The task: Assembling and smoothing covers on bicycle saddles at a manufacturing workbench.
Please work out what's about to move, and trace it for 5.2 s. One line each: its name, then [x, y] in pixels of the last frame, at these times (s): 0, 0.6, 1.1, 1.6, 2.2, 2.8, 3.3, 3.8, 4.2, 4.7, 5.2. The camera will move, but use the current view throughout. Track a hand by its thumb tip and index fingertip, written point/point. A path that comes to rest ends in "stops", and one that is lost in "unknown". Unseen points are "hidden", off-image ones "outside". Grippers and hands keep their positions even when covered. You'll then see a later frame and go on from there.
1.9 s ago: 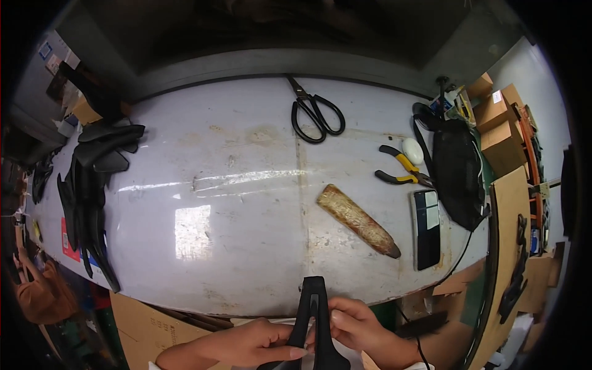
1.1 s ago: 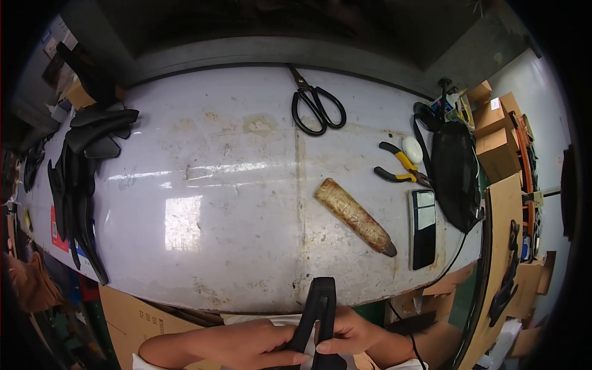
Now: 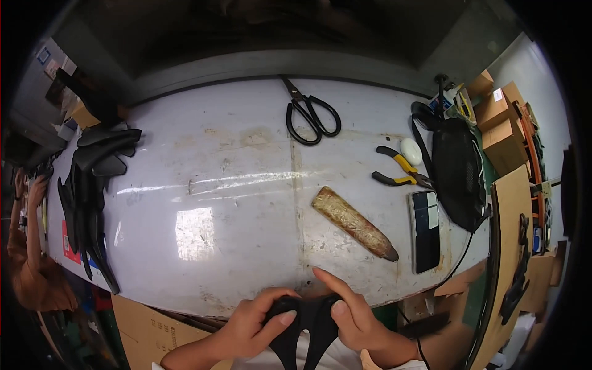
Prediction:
black bicycle saddle with centre cutout: [304, 329] [302, 338] [306, 342] [309, 343] [315, 341] [319, 334] [315, 328] [319, 330] [316, 329] stops
scraper with tape-wrapped handle: [354, 223] [354, 223] [382, 224] [340, 329] [339, 321] [356, 324] [388, 277] [369, 324] [418, 289] [359, 318] [393, 295]
left hand: [287, 316]/[292, 297] [312, 332]/[311, 297] [330, 320]/[340, 308] [334, 319]/[342, 306] [332, 320]/[339, 308] [331, 319]/[337, 304] [325, 317]/[333, 304] [322, 319]/[336, 302] [317, 317]/[333, 300] [316, 319]/[328, 306] [313, 319]/[325, 304]
right hand: [331, 306]/[320, 270] [313, 329]/[305, 309] [357, 250]/[371, 218] outside/[353, 367] outside/[345, 365] outside [359, 287]/[355, 287] outside [403, 304]/[376, 316] outside/[350, 367] [404, 313]/[373, 326]

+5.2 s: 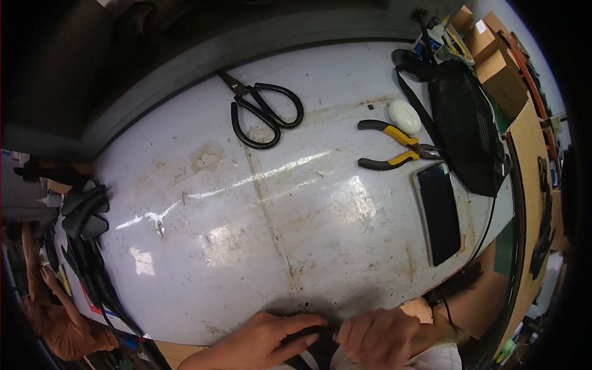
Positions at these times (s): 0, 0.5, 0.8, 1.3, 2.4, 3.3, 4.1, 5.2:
black bicycle saddle with centre cutout: [315, 351] [318, 352] [314, 353] [303, 357] [313, 352] [324, 351] [282, 336] [281, 332]
scraper with tape-wrapped handle: [388, 338] [372, 348] [362, 354] [394, 358] outside outside outside outside
left hand: [316, 341]/[328, 323] [316, 343]/[326, 326] [316, 340]/[326, 325] [289, 342]/[295, 328] outside/[307, 362] outside/[312, 361] outside/[281, 347] outside/[283, 335]
right hand: [409, 343]/[375, 355] outside outside outside outside outside outside outside

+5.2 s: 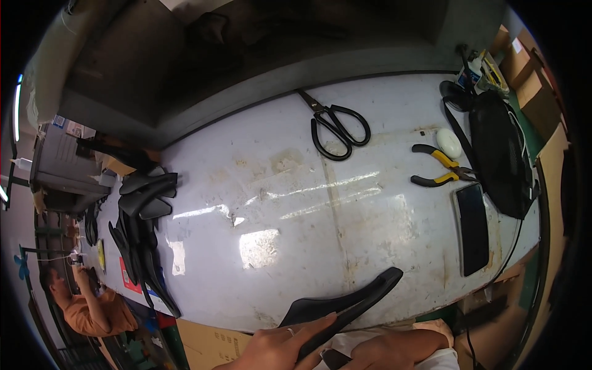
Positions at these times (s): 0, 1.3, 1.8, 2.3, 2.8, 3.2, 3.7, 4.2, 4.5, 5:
black bicycle saddle with centre cutout: [333, 313] [340, 310] [338, 308] [329, 318] [325, 322] [302, 335] [307, 333] [299, 338] [301, 336] [357, 331]
scraper with tape-wrapped handle: [339, 362] [381, 334] [409, 322] [411, 336] [410, 350] [415, 361] [385, 364] outside outside [392, 356]
left hand: [316, 353]/[335, 314] [317, 338]/[328, 307] [391, 304]/[355, 309] [380, 317]/[357, 315] [378, 317]/[354, 319] [356, 359]/[325, 344] [313, 353]/[278, 349] [294, 346]/[262, 340] [273, 336]/[258, 318] [349, 318]/[346, 296]
right hand: outside outside/[369, 366] [389, 354]/[390, 348] outside/[400, 365] outside [361, 360]/[360, 336] [331, 344]/[376, 322] [336, 357]/[366, 345] [355, 359]/[368, 341] outside

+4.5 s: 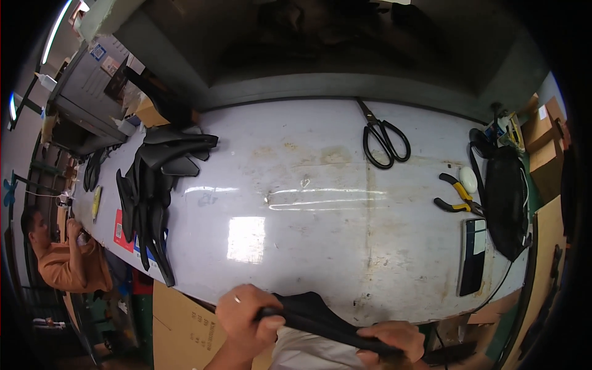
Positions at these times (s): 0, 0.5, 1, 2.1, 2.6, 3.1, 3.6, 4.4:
black bicycle saddle with centre cutout: [316, 322] [360, 327] [365, 335] [364, 335] [363, 340] [372, 338] [377, 340] [382, 343]
scraper with tape-wrapped handle: [390, 364] [395, 351] [371, 345] [369, 351] [379, 352] [389, 354] [402, 346] [383, 352]
left hand: [292, 318]/[274, 300] [355, 314]/[355, 293] [350, 336]/[364, 315] [353, 332]/[360, 316] [350, 329]/[355, 318] [380, 339]/[378, 327] [376, 346]/[361, 338] [366, 361]/[370, 346]
right hand: [359, 352]/[380, 331] outside outside outside outside outside outside outside

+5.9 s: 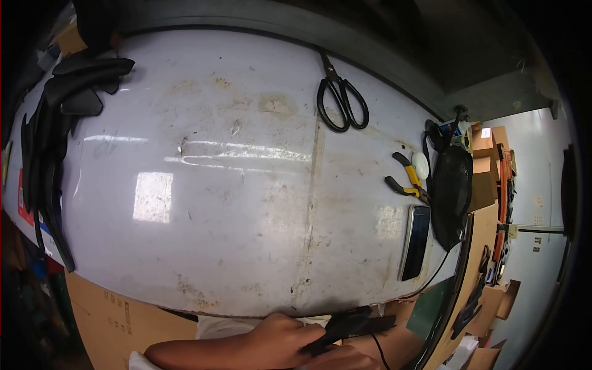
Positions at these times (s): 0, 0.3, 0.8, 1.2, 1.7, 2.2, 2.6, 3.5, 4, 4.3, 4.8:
black bicycle saddle with centre cutout: [333, 334] [337, 335] [327, 328] [341, 329] [340, 323] [332, 327] [334, 318] [331, 322] [332, 322] [322, 324] [310, 334]
scraper with tape-wrapped handle: hidden [357, 366] [404, 325] [384, 351] [400, 347] [376, 356] [351, 353] [354, 355] [370, 349] [348, 349] [344, 357]
left hand: [317, 351]/[319, 340] [325, 351]/[343, 328] [310, 357]/[317, 325] [321, 363]/[325, 322] [340, 355]/[346, 323] [342, 352]/[335, 316] [331, 347]/[331, 313] [331, 348]/[326, 322] [335, 349]/[331, 322] [311, 356]/[318, 325] outside/[282, 367]
right hand: outside outside [358, 342]/[354, 322] [342, 361]/[369, 317] [356, 355]/[364, 328] outside outside outside outside outside outside

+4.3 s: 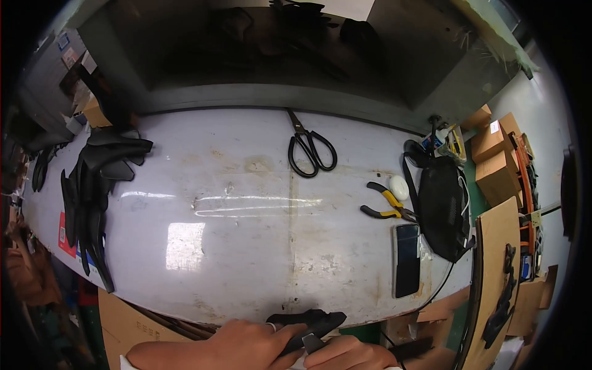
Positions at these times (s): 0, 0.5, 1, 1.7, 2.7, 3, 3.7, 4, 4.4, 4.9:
black bicycle saddle with centre cutout: [303, 331] [297, 342] [318, 331] [327, 311] [314, 334] [282, 367] [281, 337] [284, 339] [284, 343] [281, 345]
scraper with tape-wrapped handle: [320, 351] [322, 361] outside outside outside outside [290, 355] [291, 351] [291, 357] [303, 346]
left hand: [292, 357]/[301, 332] outside/[268, 365] outside/[298, 349] [306, 364]/[313, 324] outside/[290, 349] outside/[257, 364] [301, 334]/[299, 328] [302, 340]/[302, 330] [302, 343]/[303, 337] [294, 343]/[299, 338]

